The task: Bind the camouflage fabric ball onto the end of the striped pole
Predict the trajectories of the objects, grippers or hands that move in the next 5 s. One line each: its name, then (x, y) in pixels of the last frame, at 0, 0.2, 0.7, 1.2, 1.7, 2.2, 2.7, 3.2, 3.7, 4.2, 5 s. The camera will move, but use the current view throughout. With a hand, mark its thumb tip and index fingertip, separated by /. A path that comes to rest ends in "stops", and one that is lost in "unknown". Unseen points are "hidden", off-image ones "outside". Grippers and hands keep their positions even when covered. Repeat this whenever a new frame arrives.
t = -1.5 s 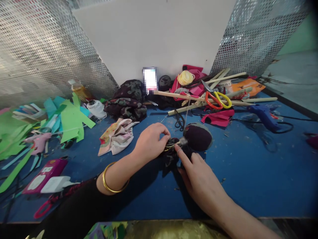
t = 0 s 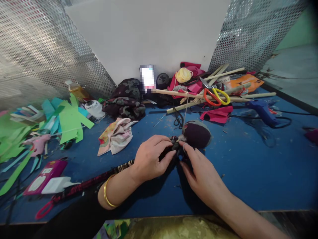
left hand: (173, 152)/(174, 148) (173, 152)/(173, 148) (174, 149)/(175, 145) (170, 144)/(170, 145) (167, 140)/(170, 132) (170, 140)/(172, 141) (171, 144)/(174, 144) (167, 145)/(173, 143) (169, 133)/(168, 138) (184, 131)/(181, 138) (179, 144)/(178, 150)
right hand: (184, 161)/(179, 142) (186, 162)/(178, 142) (186, 162)/(178, 142) (186, 162)/(178, 142) (185, 162)/(180, 139) (185, 164)/(174, 143) (186, 162)/(175, 144) (187, 161)/(174, 142) (189, 161)/(174, 142) stops

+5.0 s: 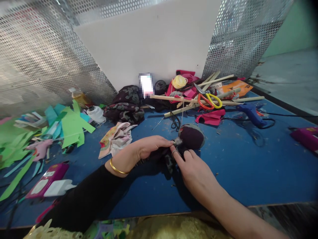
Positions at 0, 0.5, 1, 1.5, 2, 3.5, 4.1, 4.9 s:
striped pole with camouflage fabric ball: (190, 137) (189, 137) (190, 137) (191, 138) (191, 134) (178, 126) (192, 150) (194, 158)
thin pale twine: (182, 115) (182, 115) (182, 115) (182, 116) (184, 149) (206, 136) (185, 122) (180, 125)
left hand: (175, 145)/(174, 151) (175, 148)/(175, 150) (175, 150)/(175, 150) (179, 150)/(176, 153) (172, 147)/(170, 146) (162, 142)/(162, 135) (170, 157)/(172, 153) (170, 160)/(172, 158)
right hand: (187, 163)/(172, 148) (182, 162)/(177, 149) (178, 167)/(168, 154) (176, 168)/(164, 157) (193, 155)/(187, 160) (255, 143)/(249, 160) (189, 96)/(184, 107) (181, 100)/(176, 106)

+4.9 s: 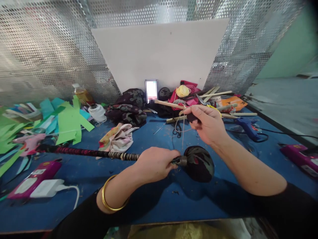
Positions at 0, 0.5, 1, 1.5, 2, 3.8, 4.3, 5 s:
striped pole with camouflage fabric ball: (198, 164) (202, 160) (198, 134) (192, 134) (191, 136) (194, 135) (194, 140) (189, 139)
thin pale twine: (183, 131) (183, 135) (182, 143) (175, 154) (180, 161) (181, 147) (176, 153) (179, 162)
left hand: (174, 165)/(175, 163) (173, 162)/(177, 158) (167, 147)/(174, 135) (168, 145)/(173, 137) (170, 146)/(173, 138) (167, 146)/(172, 137) (172, 148)/(176, 141) (170, 148)/(173, 143)
right hand: (192, 107)/(187, 112) (189, 115)/(185, 120) (186, 143)/(183, 144) (186, 184)/(183, 196) (178, 193)/(180, 207) (183, 157)/(185, 163) (183, 173)/(182, 180) (188, 176)/(187, 180)

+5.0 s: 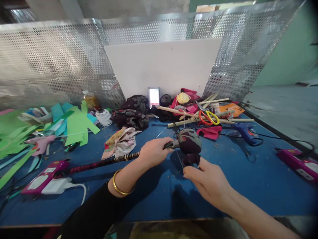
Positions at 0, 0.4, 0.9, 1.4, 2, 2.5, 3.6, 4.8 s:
striped pole with camouflage fabric ball: (189, 141) (191, 145) (200, 162) (195, 141) (195, 143) (191, 144) (180, 138) (192, 142)
thin pale twine: (179, 161) (182, 161) (181, 146) (180, 150) (179, 155) (180, 158) (179, 157) (180, 152)
left hand: (171, 150)/(174, 145) (175, 155)/(178, 152) (175, 161)/(178, 158) (171, 149)/(173, 142) (176, 151)/(176, 145) (174, 152)/(176, 148) (165, 147)/(165, 145) (170, 150)/(173, 144)
right hand: (187, 173)/(187, 178) (189, 170)/(188, 169) (178, 136)/(182, 143) (180, 152)/(180, 156) (179, 174)/(184, 183) (187, 167)/(185, 172) (199, 172)/(192, 168) (184, 156)/(184, 160)

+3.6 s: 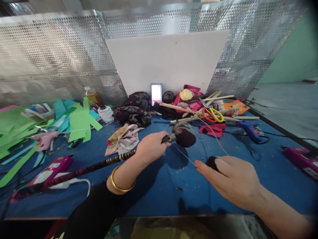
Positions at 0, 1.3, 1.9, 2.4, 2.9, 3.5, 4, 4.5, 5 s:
striped pole with camouflage fabric ball: (184, 135) (197, 139) (200, 137) (194, 139) (192, 129) (207, 156) (206, 132) (198, 129) (196, 134)
thin pale twine: (184, 154) (184, 149) (185, 148) (183, 148) (195, 148) (189, 134) (192, 118) (186, 142) (184, 144)
left hand: (169, 143)/(168, 142) (174, 146)/(176, 140) (181, 144)/(181, 142) (179, 144)/(180, 143) (174, 137)/(176, 135) (181, 154)/(186, 151) (177, 138)/(182, 131) (178, 139)/(181, 134) (178, 141)/(180, 138)
right hand: (205, 169)/(197, 165) (188, 153)/(187, 157) (187, 163)/(190, 173) (189, 161)/(187, 169) (212, 158)/(208, 157) (190, 121)/(188, 123) (187, 135)/(184, 135) (184, 157)/(186, 166) (182, 160)/(183, 167)

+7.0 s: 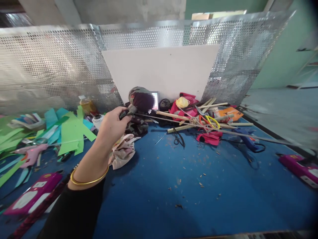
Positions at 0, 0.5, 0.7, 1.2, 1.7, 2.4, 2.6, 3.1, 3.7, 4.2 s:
striped pole with camouflage fabric ball: (141, 100) (144, 101) (155, 105) (188, 128) (193, 137) (198, 149) (194, 144) (211, 172) (200, 140) (199, 143)
thin pale twine: hidden hidden (217, 169) (171, 157) (177, 159) (182, 164) (186, 158) (188, 147) (181, 155) (181, 159)
left hand: (131, 116)/(130, 113) (133, 118)/(133, 113) (143, 122)/(144, 117) (166, 143)/(170, 138) (173, 150)/(175, 149) (176, 157)/(179, 152) (177, 159)/(182, 157) (180, 168)/(187, 164) (172, 149)/(177, 142) (176, 151)/(178, 145)

